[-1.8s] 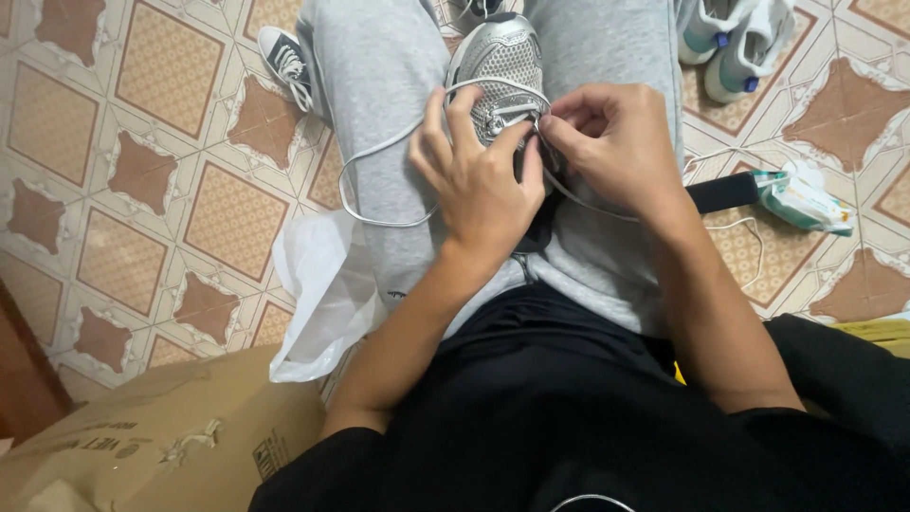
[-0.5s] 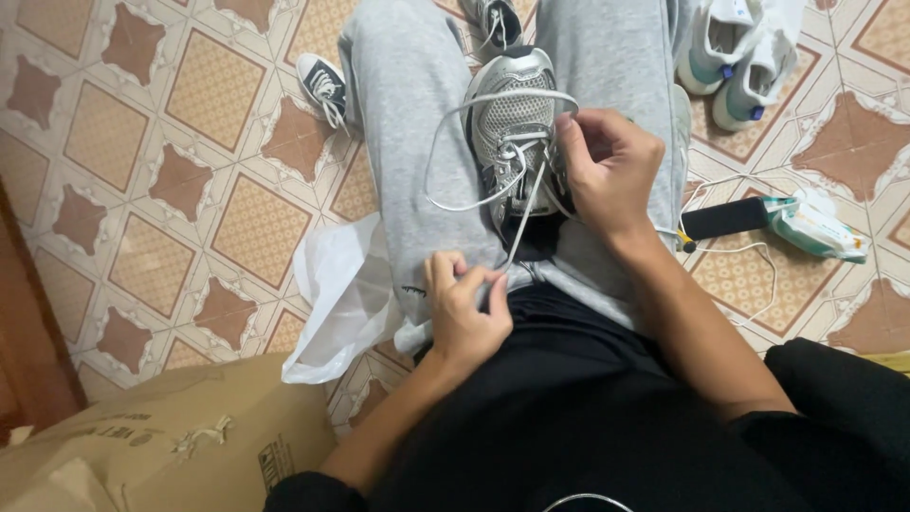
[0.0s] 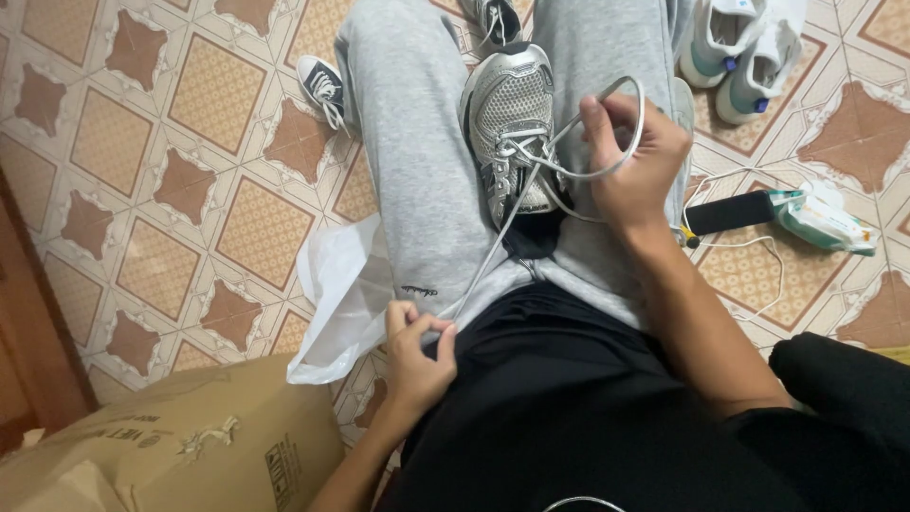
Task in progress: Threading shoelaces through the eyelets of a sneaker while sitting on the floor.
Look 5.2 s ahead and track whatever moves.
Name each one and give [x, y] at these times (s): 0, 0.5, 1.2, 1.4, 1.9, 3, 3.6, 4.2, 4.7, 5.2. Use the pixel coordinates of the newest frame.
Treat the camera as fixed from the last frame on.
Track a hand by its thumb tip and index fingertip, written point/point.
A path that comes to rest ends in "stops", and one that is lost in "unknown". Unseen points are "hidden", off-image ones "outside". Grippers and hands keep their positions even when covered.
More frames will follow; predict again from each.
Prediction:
white shoelace: [540, 159] [540, 155] [539, 152] [539, 152] [535, 156] [520, 174] [530, 166] [543, 164] [544, 169] [528, 161]
left hand: [450, 328]/[447, 331] [420, 362]/[415, 372] [387, 394]/[375, 409] [376, 398]/[367, 409] [361, 411]/[353, 423] [329, 426]/[326, 437] [342, 385]/[345, 379] [523, 163]/[505, 153] [526, 166]/[504, 168] [509, 221]/[496, 227]
right hand: [580, 97]/[576, 112] [587, 93]/[582, 110] [586, 92]/[580, 97] [586, 98]/[579, 102] [572, 108]/[568, 112] [530, 154]/[539, 148] [570, 200]/[584, 197] [591, 213]/[604, 222] [594, 229]/[604, 234] [585, 235]/[587, 240]

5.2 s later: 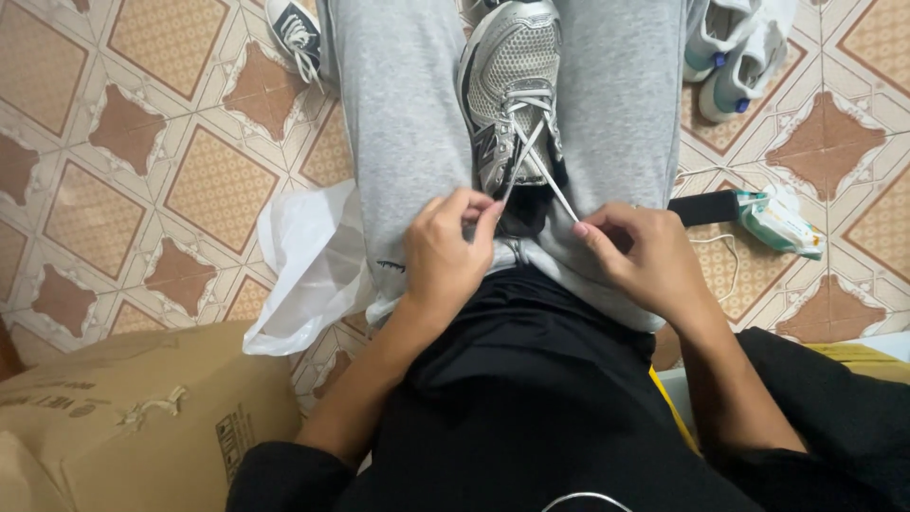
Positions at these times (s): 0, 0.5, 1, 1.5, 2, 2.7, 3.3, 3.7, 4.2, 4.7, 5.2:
white shoelace: [528, 145] [524, 143] [543, 161] [552, 175] [542, 171] [557, 174] [584, 217] [580, 186] stops
left hand: [502, 207]/[488, 212] [496, 225]/[487, 222] [554, 304]/[558, 295] [525, 296]/[530, 284] [518, 296]/[519, 285] [525, 315]/[524, 311] [460, 244]/[463, 235] [439, 205]/[438, 203] [409, 216]/[414, 207] [514, 156]/[517, 131] [547, 138]/[561, 130]
right hand: [579, 228]/[579, 233] [565, 214]/[576, 199] [555, 205]/[566, 178] [573, 222]/[590, 208] [506, 286]/[516, 274] [566, 282]/[574, 273] [718, 208]/[731, 205] [795, 155]/[803, 153] [807, 145]/[822, 140] [763, 212]/[771, 204] [652, 288]/[659, 278]

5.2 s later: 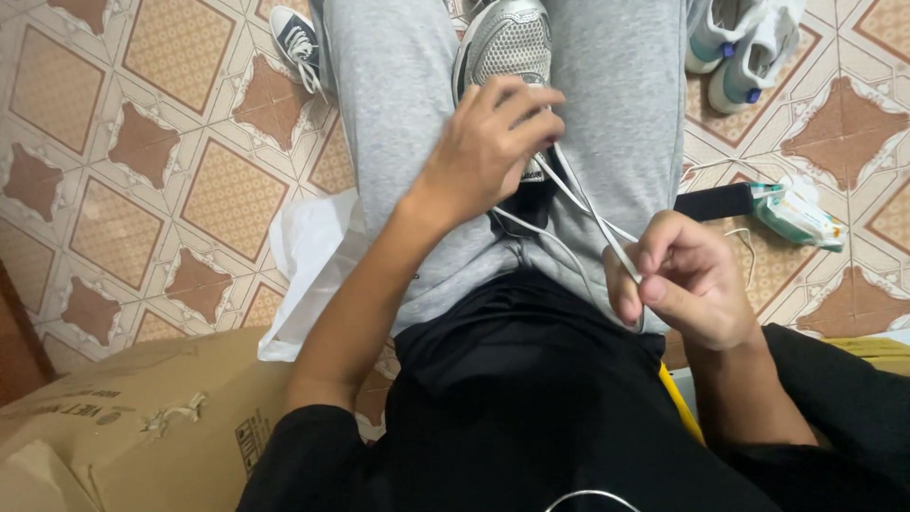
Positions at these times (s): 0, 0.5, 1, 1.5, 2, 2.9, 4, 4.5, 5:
white shoelace: [576, 192] [580, 196] [586, 199] [587, 193] [558, 171] [576, 212] [560, 175] [559, 164] [569, 139]
left hand: [540, 137]/[554, 129] [563, 161]/[569, 153] [564, 139]/[571, 140] [567, 158]/[565, 129] [585, 308]/[592, 297] [524, 292]/[511, 284] [451, 230]/[457, 211] [427, 217]/[425, 217] [413, 179]/[414, 177]
right hand: [645, 288]/[653, 277] [642, 274]/[649, 263] [619, 268]/[605, 283] [607, 293]/[587, 290] [598, 271]/[594, 237] [667, 199]/[661, 173] [813, 80]/[811, 51] [822, 67]/[816, 45] [825, 66]/[817, 46]

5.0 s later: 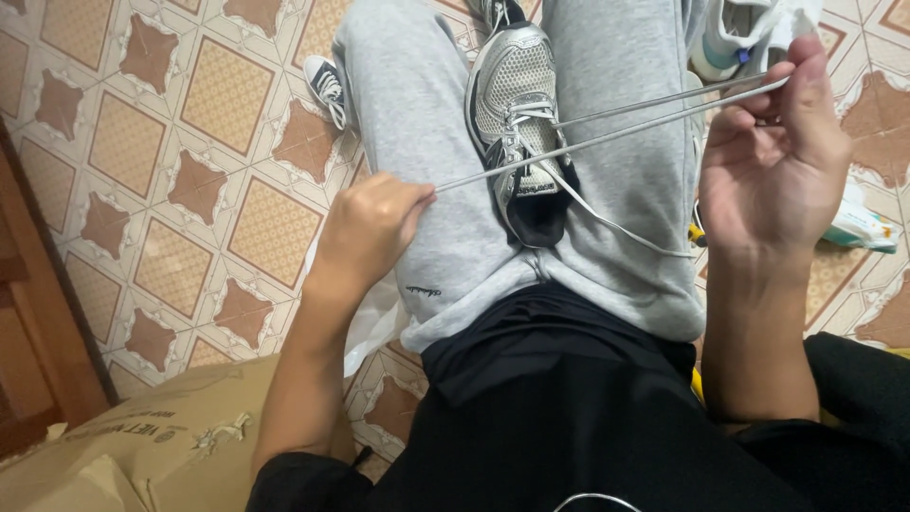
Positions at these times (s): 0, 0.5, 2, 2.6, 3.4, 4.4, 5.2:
white shoelace: [569, 149] [566, 122] [563, 144] [551, 139] [517, 111] [522, 115] [531, 106]
left hand: [428, 196]/[429, 195] [431, 152]/[434, 140] [513, 133]/[506, 125] [510, 130]/[506, 137] [499, 134]/[497, 131] [507, 138]/[499, 135] [504, 155]/[511, 128]
right hand: [811, 62]/[802, 44] [832, 62]/[816, 48] [700, 155]/[674, 146] [650, 159]/[637, 144] [502, 129]/[511, 134] [560, 195]/[573, 201] [550, 197]/[559, 201]

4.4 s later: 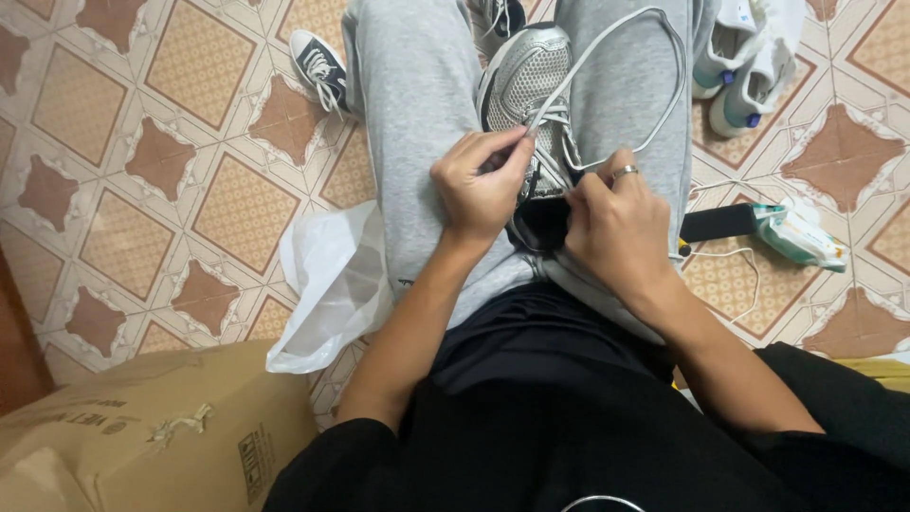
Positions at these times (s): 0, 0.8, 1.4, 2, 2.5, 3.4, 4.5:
white shoelace: [547, 111] [556, 103] [573, 83] [559, 109] [563, 112] [536, 114] [527, 122]
left hand: [531, 133]/[526, 128] [528, 150]/[537, 123] [528, 85]/[529, 71] [535, 73]/[518, 34] [530, 32]/[514, 30] outside outside

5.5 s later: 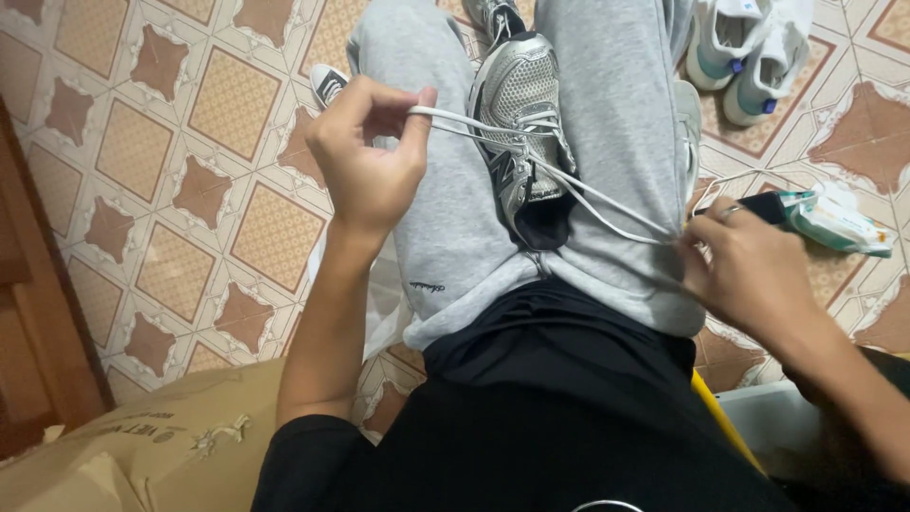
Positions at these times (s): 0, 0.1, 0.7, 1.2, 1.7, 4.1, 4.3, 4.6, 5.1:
white shoelace: [532, 154] [535, 160] [548, 160] [555, 162] [558, 162] [564, 160] [567, 162] stops
left hand: [432, 92]/[419, 112] [438, 102]/[428, 111] [471, 160]/[458, 164] [492, 116]/[487, 121] [466, 128]/[470, 145] [486, 135]/[492, 153] [491, 142]/[504, 143] [511, 150]/[519, 142] [519, 154]/[526, 146]
right hand: [684, 252]/[686, 249] [711, 244]/[714, 246] [799, 229]/[806, 238] [824, 245]/[829, 247] [820, 253]/[827, 255] unknown

